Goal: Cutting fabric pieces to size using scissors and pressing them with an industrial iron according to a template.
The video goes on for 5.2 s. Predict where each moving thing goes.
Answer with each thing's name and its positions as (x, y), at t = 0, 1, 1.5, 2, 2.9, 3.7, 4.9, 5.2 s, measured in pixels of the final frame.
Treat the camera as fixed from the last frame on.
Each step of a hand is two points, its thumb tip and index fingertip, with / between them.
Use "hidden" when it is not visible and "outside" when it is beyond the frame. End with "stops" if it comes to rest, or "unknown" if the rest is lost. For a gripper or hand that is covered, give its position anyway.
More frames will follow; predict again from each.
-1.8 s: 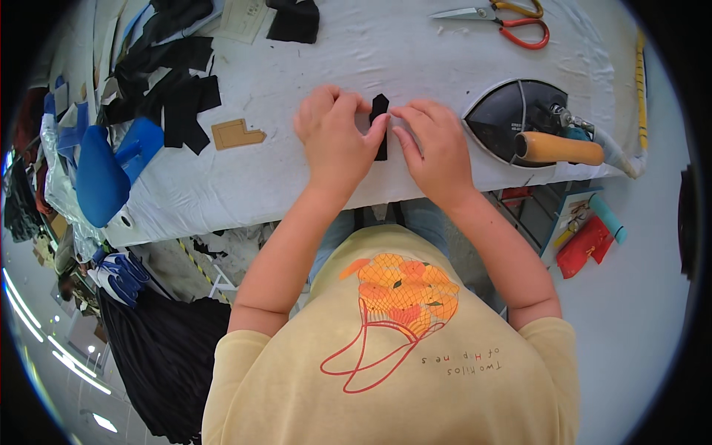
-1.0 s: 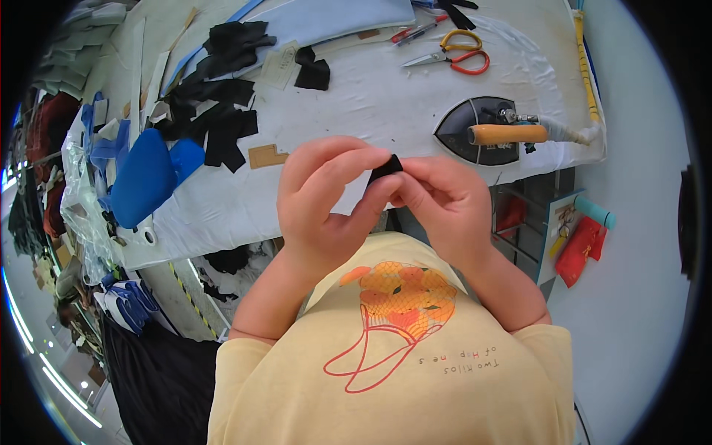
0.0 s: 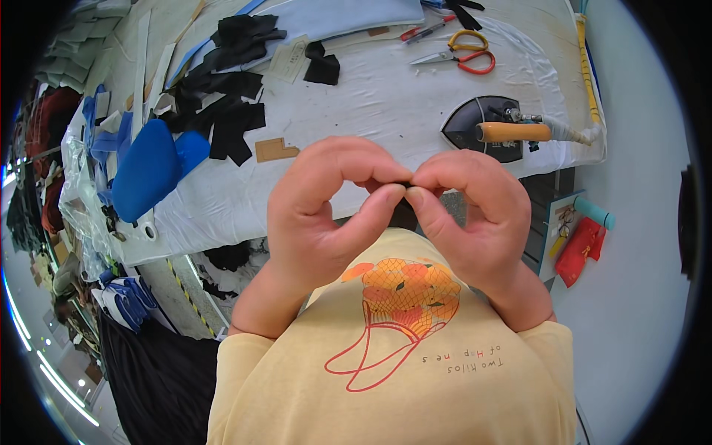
narrow black pointed fabric tab: (406, 189) (412, 194) (417, 201) (432, 231) (420, 214) (412, 193) (420, 183) (420, 197)
left hand: (388, 192)/(388, 177) (396, 202)/(393, 181) (402, 210)/(399, 193) (401, 209)/(396, 183) (405, 196)/(400, 164) (401, 187)/(391, 159) (408, 183)/(402, 162) (400, 201)/(411, 182)
right hand: (414, 194)/(418, 186) (422, 194)/(427, 187) (428, 203)/(436, 197) (434, 209)/(431, 192) (438, 174)/(419, 175) (430, 168)/(414, 168) (435, 183)/(442, 167) (435, 197)/(441, 176)

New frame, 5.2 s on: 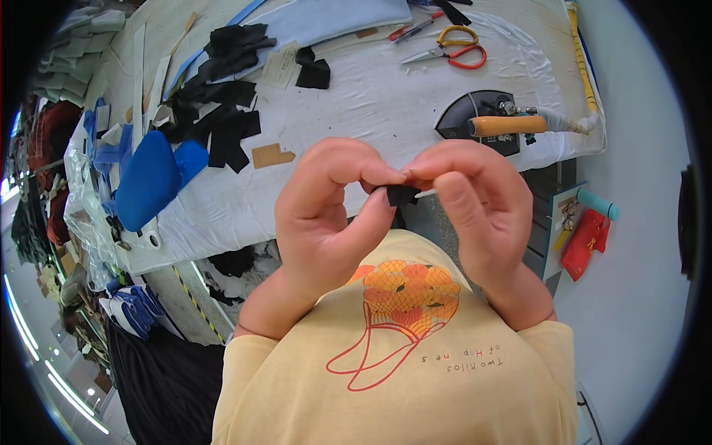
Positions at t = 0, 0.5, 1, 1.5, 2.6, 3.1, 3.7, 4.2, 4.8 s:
narrow black pointed fabric tab: (402, 195) (398, 201) (411, 208) (402, 220) (424, 227) (423, 214) (420, 194) (392, 198) (361, 182)
left hand: (384, 200)/(391, 180) (384, 207)/(384, 188) (406, 223)/(403, 196) (395, 232)/(411, 249) (394, 227)/(423, 244) (364, 198)/(393, 173) (416, 210)/(409, 186) (411, 197)/(398, 190) (365, 182)/(360, 172)
right hand: (416, 193)/(421, 172) (407, 201)/(411, 187) (417, 211)/(428, 197) (426, 233)/(430, 222) (440, 231)/(438, 218) (436, 200)/(430, 193) (431, 192)/(437, 180) (427, 195)/(426, 182) (380, 175)/(383, 168)

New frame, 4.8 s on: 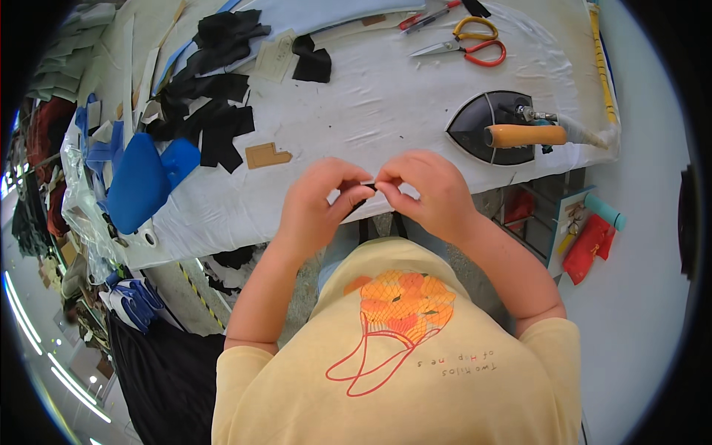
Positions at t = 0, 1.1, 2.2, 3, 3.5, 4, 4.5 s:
narrow black pointed fabric tab: (363, 195) (351, 121) (349, 122) (348, 121) (351, 123) (388, 157) (388, 168)
industrial iron with wooden handle: (497, 128) (497, 128) (497, 128) (409, 126) (465, 120) (499, 115) (499, 115)
left hand: (367, 193)/(362, 183) (344, 140)/(356, 128) (349, 155)/(372, 133) (315, 145)/(323, 135) (343, 126)/(337, 112) (384, 169)/(368, 170) (380, 181)/(384, 179)
right hand: (384, 187)/(387, 181) (387, 138)/(382, 134) (408, 158)/(400, 134) (425, 133)/(420, 125) (494, 126)/(489, 114) (420, 152)/(405, 143) (402, 146)/(397, 143)

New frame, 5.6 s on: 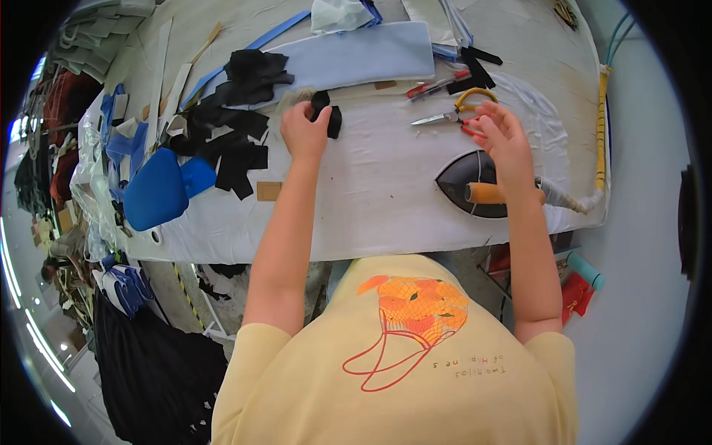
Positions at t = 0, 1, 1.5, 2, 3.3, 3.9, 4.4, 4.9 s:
industrial iron with wooden handle: (478, 185) (478, 185) (478, 185) (478, 185) (478, 185) (487, 184) (503, 177) (504, 179)
thin black interfacing piece: (327, 117) (375, 128) (377, 91) (377, 91) (377, 91) (377, 91) (388, 91) (391, 149)
wide black fabric piece with pointed end: (254, 157) (254, 157) (254, 154) (342, 221) (375, 182) stops
left hand: (325, 111)/(310, 105) (280, 172)/(273, 165) (247, 163)/(247, 161) (332, 207)/(336, 195) (364, 184)/(367, 151) (342, 173)/(345, 156) (377, 81)/(386, 69) (384, 156)/(381, 148)
right hand: (484, 116)/(484, 105) (393, 107)/(391, 106) (387, 157)/(382, 156) (369, 211)/(364, 205) (387, 218)/(398, 183) (503, 194)/(506, 179) (506, 189)/(524, 174) (426, 144)/(405, 145)

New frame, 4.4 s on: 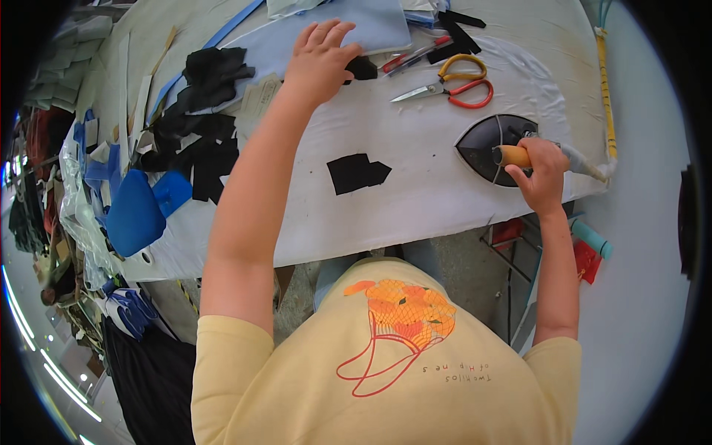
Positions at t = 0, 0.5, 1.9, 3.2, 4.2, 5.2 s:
scissors with red and yellow handles: (441, 87) (441, 87) (464, 65) (366, 273) (352, 273) (351, 270)
thin black interfacing piece: (360, 69) (370, 136) (365, 124) (311, 249) (317, 260) (318, 260)
left hand: (347, 60)/(355, 46) (362, 144)/(358, 135) (348, 125)/(337, 115) (309, 250)/(307, 248) (312, 260)/(313, 255) (314, 261)/(317, 255)
right hand: (506, 164)/(523, 145) (410, 123)/(386, 127) (508, 86)/(500, 66) (370, 284)/(385, 289) (354, 283)/(378, 286) (354, 283)/(380, 282)

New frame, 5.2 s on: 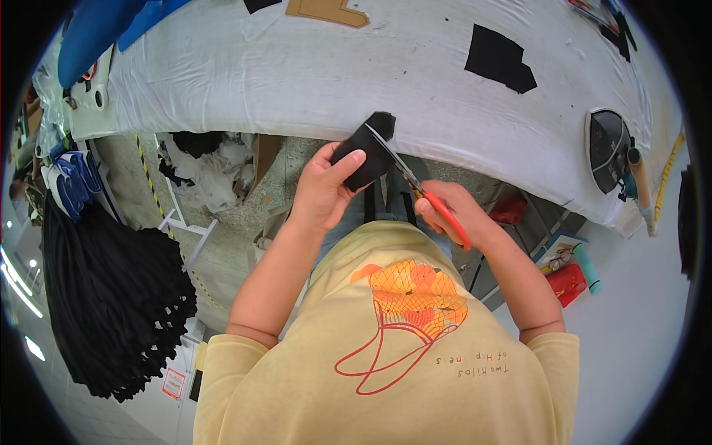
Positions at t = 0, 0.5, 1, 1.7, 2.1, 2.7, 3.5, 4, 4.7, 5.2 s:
scissors with red and yellow handles: (414, 184) (412, 180) (459, 152) (600, 4) (608, 10) stops
thin black interfacing piece: (364, 151) (362, 154) (353, 167) outside outside outside (502, 20) (489, 120) (497, 136) (482, 75)
left hand: (358, 150)/(359, 143) (355, 150)/(358, 144) (366, 159)/(358, 150) outside outside outside (485, 47)/(497, 36) (473, 91)/(479, 71) (469, 60)/(503, 39) (471, 62)/(459, 52)
right hand: (409, 204)/(432, 214) (405, 199)/(432, 210) (453, 175)/(454, 192) (574, 20)/(587, 18) outside outside (552, 34)/(512, 18) (502, 118)/(485, 107) (509, 129)/(495, 118) (495, 76)/(492, 67)

